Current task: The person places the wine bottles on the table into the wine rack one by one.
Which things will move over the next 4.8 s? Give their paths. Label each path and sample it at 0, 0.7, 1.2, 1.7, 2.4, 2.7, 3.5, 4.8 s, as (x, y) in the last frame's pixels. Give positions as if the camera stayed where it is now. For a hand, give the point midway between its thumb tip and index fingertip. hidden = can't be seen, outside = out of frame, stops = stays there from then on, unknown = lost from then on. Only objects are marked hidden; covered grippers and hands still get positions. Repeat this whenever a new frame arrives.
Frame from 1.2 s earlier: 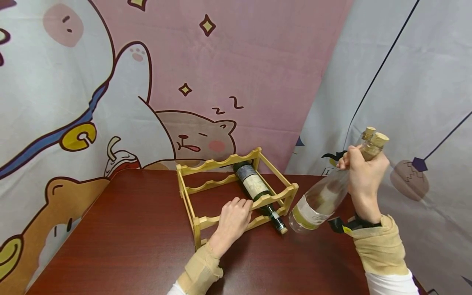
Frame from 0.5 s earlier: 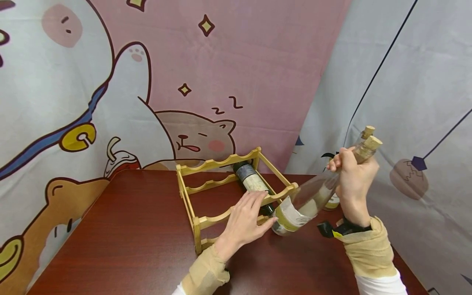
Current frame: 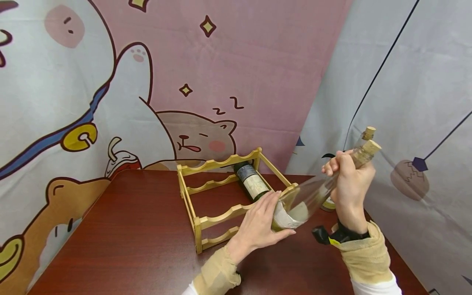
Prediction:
clear wine bottle with white and yellow label: (310, 199) (309, 201) (309, 202) (305, 205) (302, 205) (300, 205) (296, 205) (296, 219)
left hand: (290, 214) (291, 217) (289, 218) (286, 220) (283, 220) (280, 220) (275, 219) (278, 228)
right hand: (344, 156) (346, 162) (345, 165) (341, 167) (336, 169) (335, 170) (331, 182) (326, 208)

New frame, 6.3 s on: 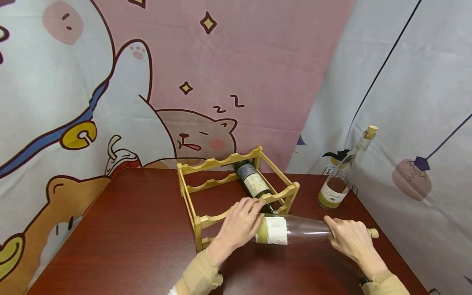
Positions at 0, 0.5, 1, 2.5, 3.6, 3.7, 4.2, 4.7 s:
clear wine bottle with white and yellow label: (300, 230) (297, 231) (290, 229) (257, 213) (244, 200) (244, 200) (241, 200) (239, 199)
left hand: (266, 209) (248, 204) stops
right hand: (337, 232) (335, 237) (326, 241) (285, 239) (268, 228) (267, 228) (262, 225) (257, 222)

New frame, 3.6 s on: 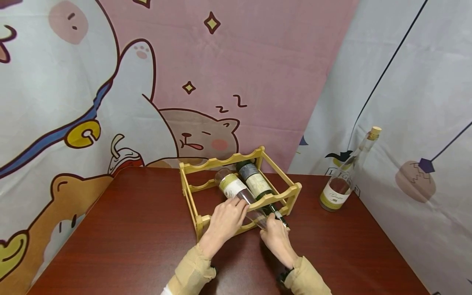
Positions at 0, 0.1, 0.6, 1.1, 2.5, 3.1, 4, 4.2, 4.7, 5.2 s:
right hand: (270, 229) (269, 228) (263, 225) (259, 223) (250, 218) (250, 219) (257, 231) stops

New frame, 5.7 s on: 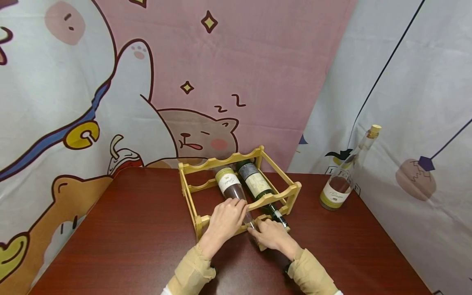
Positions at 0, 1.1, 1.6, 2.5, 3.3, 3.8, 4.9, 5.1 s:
right hand: (256, 232) (264, 228) (277, 218) (332, 166) (375, 138) (368, 138) (358, 144) (359, 146)

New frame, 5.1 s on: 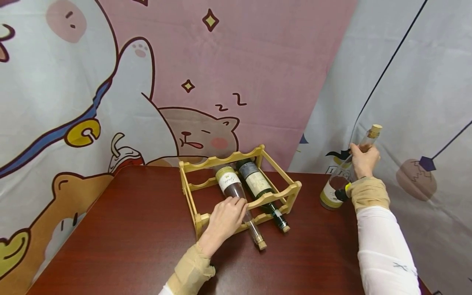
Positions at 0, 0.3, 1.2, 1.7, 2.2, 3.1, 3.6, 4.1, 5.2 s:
clear wine bottle with white and yellow label: (347, 175) (346, 174) (347, 175) (347, 174) (348, 172) (347, 177) (337, 183) (326, 188) (296, 202)
right hand: (360, 145) (361, 146) (363, 148) (363, 147) (366, 141) (365, 144) (353, 148) (342, 153) (323, 164)

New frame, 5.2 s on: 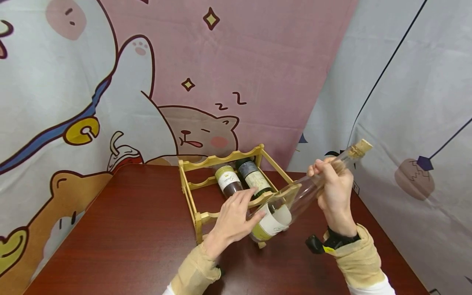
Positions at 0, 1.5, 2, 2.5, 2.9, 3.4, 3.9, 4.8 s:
clear wine bottle with white and yellow label: (296, 201) (284, 203) (283, 204) (282, 204) (281, 204) (280, 205) (276, 204) (279, 210)
left hand: (264, 200) (277, 213) (274, 213) (274, 213) (273, 213) (272, 214) (268, 213) (270, 217)
right hand: (323, 163) (317, 172) (315, 173) (314, 173) (312, 173) (312, 175) (332, 170) (306, 189)

